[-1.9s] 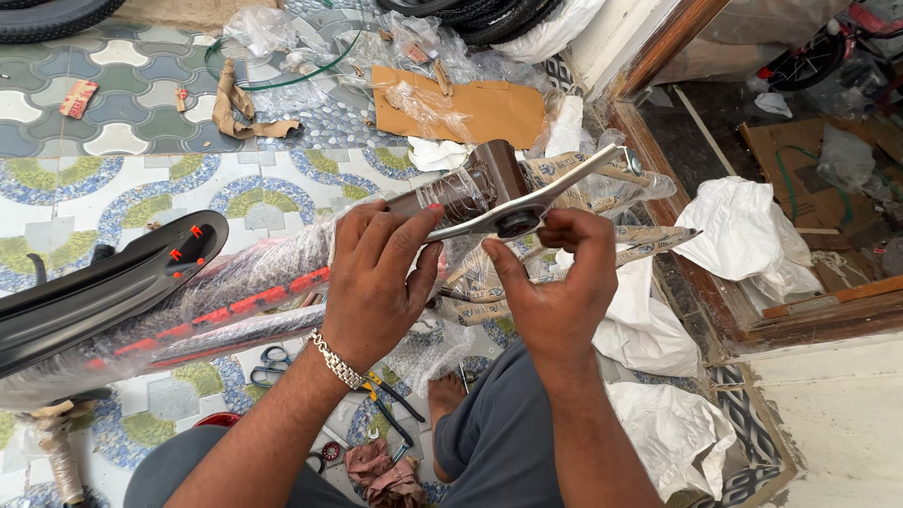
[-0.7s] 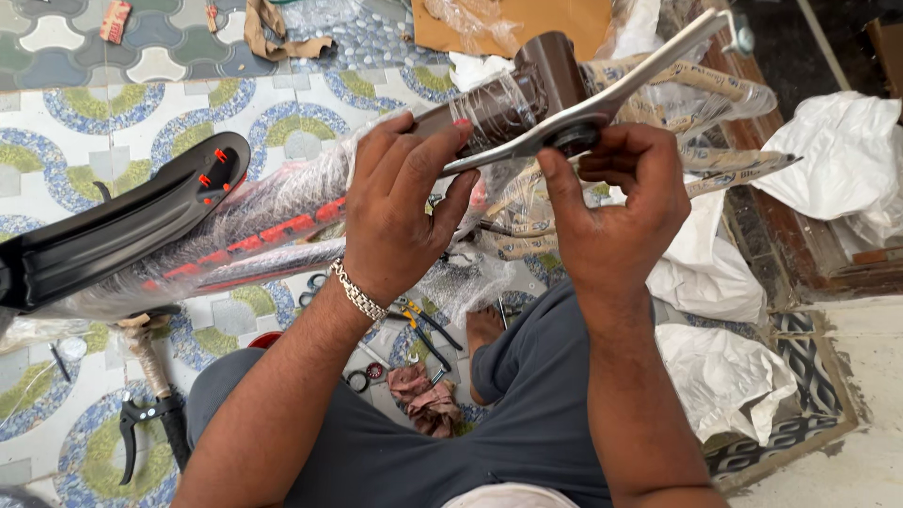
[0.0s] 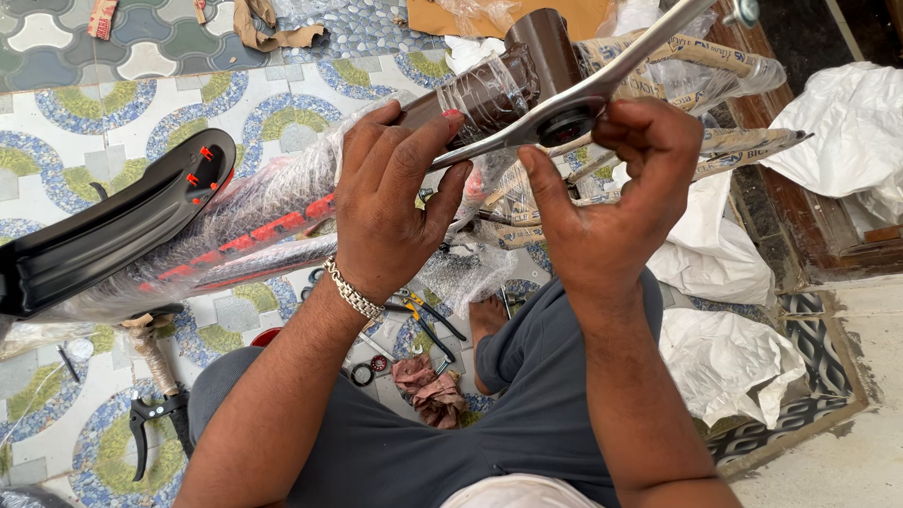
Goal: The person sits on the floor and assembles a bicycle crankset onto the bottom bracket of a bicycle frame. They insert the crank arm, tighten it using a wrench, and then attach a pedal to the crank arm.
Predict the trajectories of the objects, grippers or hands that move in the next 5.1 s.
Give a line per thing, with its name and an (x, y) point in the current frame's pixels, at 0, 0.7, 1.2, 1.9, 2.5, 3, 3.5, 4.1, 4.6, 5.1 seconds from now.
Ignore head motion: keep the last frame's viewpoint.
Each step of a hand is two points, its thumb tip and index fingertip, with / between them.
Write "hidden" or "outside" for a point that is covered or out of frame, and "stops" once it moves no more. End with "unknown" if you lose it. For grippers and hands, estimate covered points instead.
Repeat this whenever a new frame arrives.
black threaded bottom bracket cup: (566, 127) (562, 132) (570, 129) (570, 128) (585, 142) (596, 151) (574, 155) (577, 153) (570, 153) (569, 148)
silver three-armed metal bracket: (567, 106) (570, 105) (579, 98) (569, 105) (533, 149) (508, 180) (551, 154) (557, 150) (558, 145) (554, 142)
right hand: (527, 149)/(600, 114) (533, 147)/(573, 122) (536, 151)/(592, 120) (543, 136)/(588, 132) unknown

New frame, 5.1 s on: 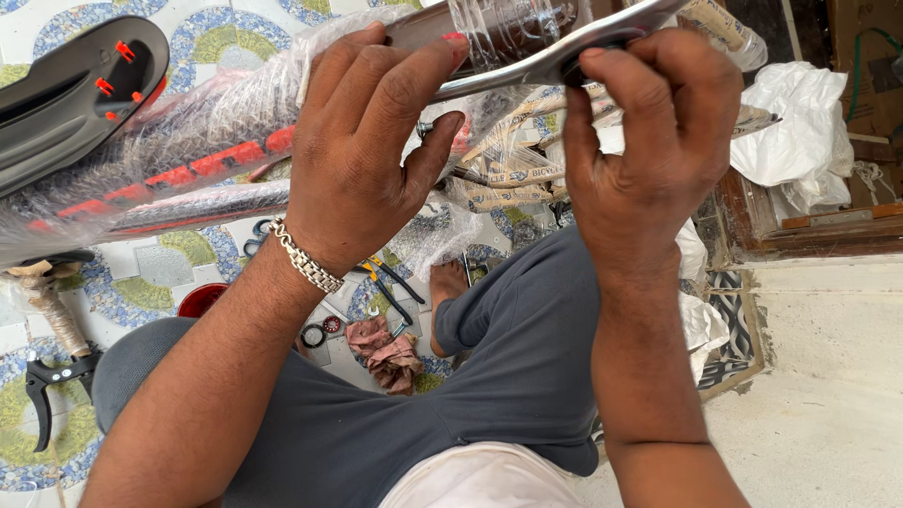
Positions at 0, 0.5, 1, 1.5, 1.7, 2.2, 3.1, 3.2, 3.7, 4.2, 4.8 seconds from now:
black threaded bottom bracket cup: (593, 65) (594, 62) (591, 48) (576, 39) (589, 42) (598, 23) (584, 14) (582, 24) (590, 35) stops
silver three-armed metal bracket: (586, 42) (586, 41) (584, 24) (564, 19) (582, 19) outside outside outside (597, 3) (598, 1) (590, 7)
left hand: (452, 115)/(450, 55) (457, 114)/(448, 43) (445, 115)/(438, 45) (427, 97)/(462, 62) (430, 101)/(447, 38) (430, 93)/(436, 27) (431, 94)/(436, 17) (429, 96)/(432, 23) (441, 108)/(446, 30) stops
right hand: (568, 69)/(597, 55) (560, 71)/(617, 47) (559, 75)/(640, 45) (561, 55)/(582, 27) (554, 76)/(598, 45) (555, 37)/(613, 14) (544, 71)/(546, 47) (557, 76)/(578, 43) (618, 23)/(632, 47) (549, 41)/(635, 22) (573, 77)/(598, 60)

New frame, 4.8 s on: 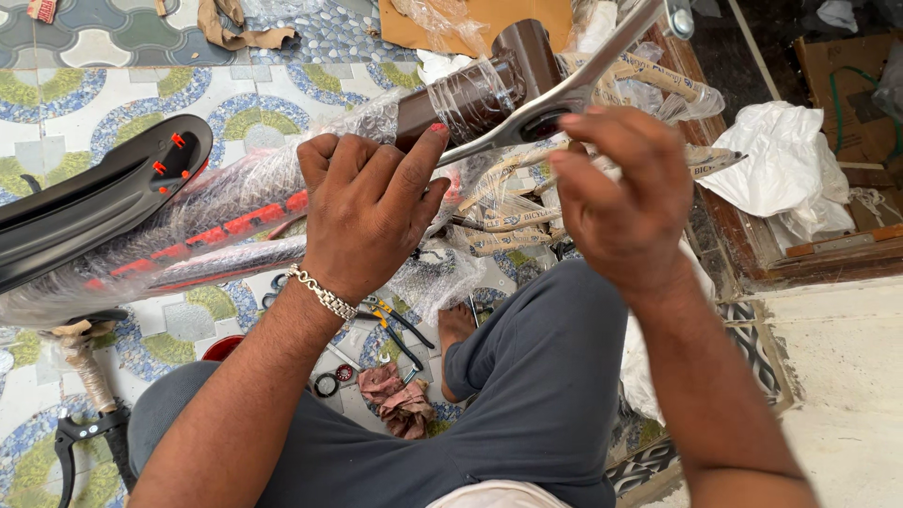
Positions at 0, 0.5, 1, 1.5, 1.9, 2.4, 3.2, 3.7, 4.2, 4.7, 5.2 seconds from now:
silver three-armed metal bracket: (543, 106) (548, 102) (545, 102) (548, 98) (551, 102) (552, 101) (538, 103) (489, 145) (440, 185) stops
crumpled pinkish-brown rag: (397, 401) (397, 401) (397, 401) (397, 401) (397, 401) (397, 401) (397, 401) (397, 401) (391, 423) (367, 365) (336, 320)
left hand: (438, 180)/(438, 129) (442, 183)/(438, 131) (447, 178)/(443, 129) (441, 183)/(437, 129) (443, 181)/(441, 129) (450, 181)/(444, 129) (445, 180)/(440, 132) (413, 200)/(421, 169) (422, 253)/(452, 224) (362, 366)/(333, 294) (338, 311)/(326, 304)
right hand: (537, 154)/(551, 146) (534, 123)/(592, 117) (520, 138)/(583, 130) (523, 151)/(522, 154) (540, 156)/(607, 133) (532, 134)/(602, 123) (519, 132)/(568, 133) (522, 201)/(543, 195) (374, 403)/(365, 378) (385, 321)/(371, 316) (368, 286)/(363, 280)

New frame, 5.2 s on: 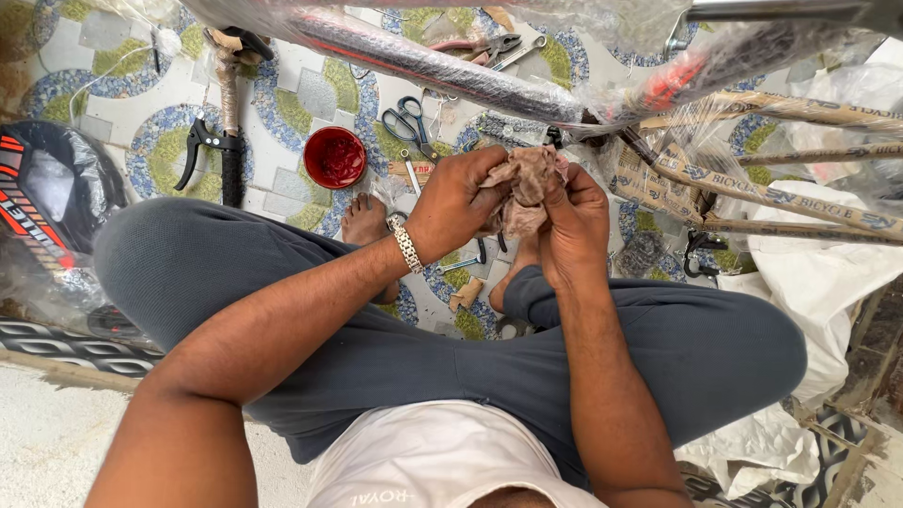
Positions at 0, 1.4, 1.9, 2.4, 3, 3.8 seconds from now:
crumpled pinkish-brown rag: (525, 188) (410, 212) (389, 131) (401, 175) (457, 175) hidden
left hand: (506, 187)/(500, 173) (521, 242)/(513, 243) (464, 164)/(459, 170) (460, 145)/(454, 178) (462, 176)/(454, 171) (500, 249)/(505, 243)
right hand: (551, 182)/(548, 173) (456, 221)/(426, 227) (426, 182)/(401, 172) (468, 244)/(457, 221) (582, 289)/(546, 246) (644, 342)/(632, 335)

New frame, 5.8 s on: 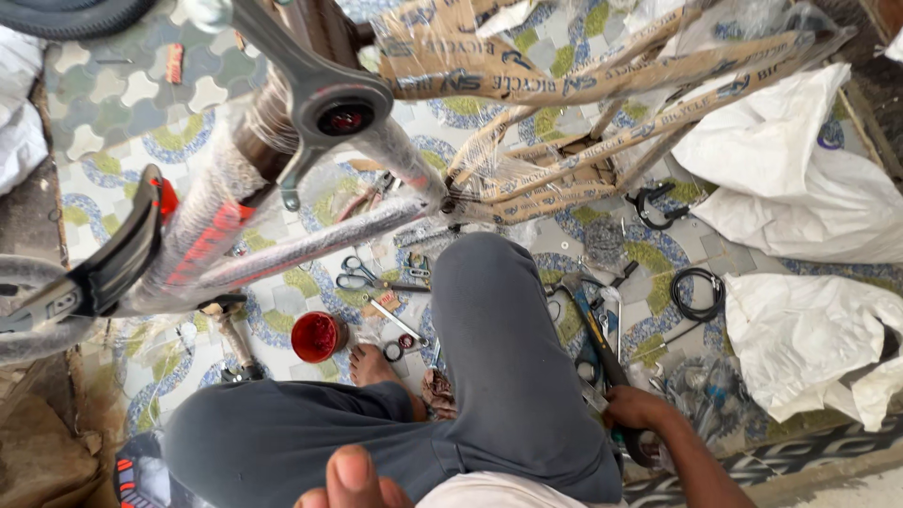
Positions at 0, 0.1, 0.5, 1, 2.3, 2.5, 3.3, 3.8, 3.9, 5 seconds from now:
black threaded bottom bracket cup: (344, 119) (344, 119) (344, 119) (344, 119) (344, 119) (344, 119) (344, 119) (344, 119) (335, 105) (289, 115)
silver three-armed metal bracket: (322, 93) (322, 93) (322, 93) (322, 93) (322, 93) (322, 93) (314, 82) (313, 84) (312, 85) (305, 85)
large dark open-ended wrench: (624, 421) (612, 400) (722, 269) (568, 201) (399, 263) (395, 237) (400, 132) (406, 131) (404, 134) (447, 104)
right hand: (604, 422)/(606, 409) (612, 406)/(611, 398) (696, 287)/(669, 272) (840, 180)/(721, 205) (444, 281)/(462, 240) (436, 238)/(439, 226) (414, 137)/(414, 145) (422, 134)/(423, 142) (417, 136)/(418, 144) (449, 110)/(484, 90)

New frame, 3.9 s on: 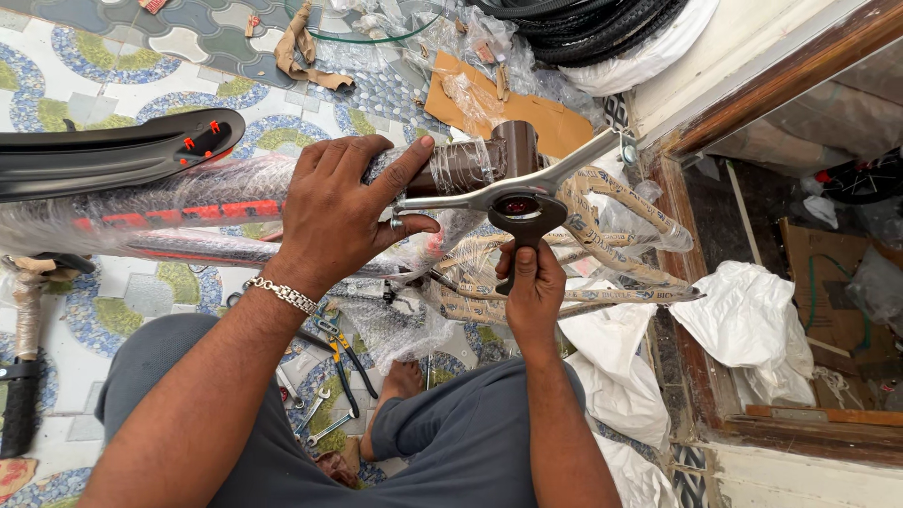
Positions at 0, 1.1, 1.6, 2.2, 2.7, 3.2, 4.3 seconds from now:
large dark open-ended wrench: (523, 244) (591, 253) (552, 242) (565, 239) (581, 244) (599, 243) (526, 424)
left hand: (435, 229)/(428, 139) (433, 235)/(425, 145) (430, 238)/(423, 149) (428, 234)/(422, 147) (429, 233)/(422, 149) (434, 224)/(420, 148) (465, 415)/(504, 345)
right hand: (526, 249)/(504, 248) (580, 254)/(594, 251) (544, 252)/(545, 250) (557, 250)/(567, 243) (570, 253)/(585, 245) (586, 249)/(600, 250) (489, 416)/(498, 389)

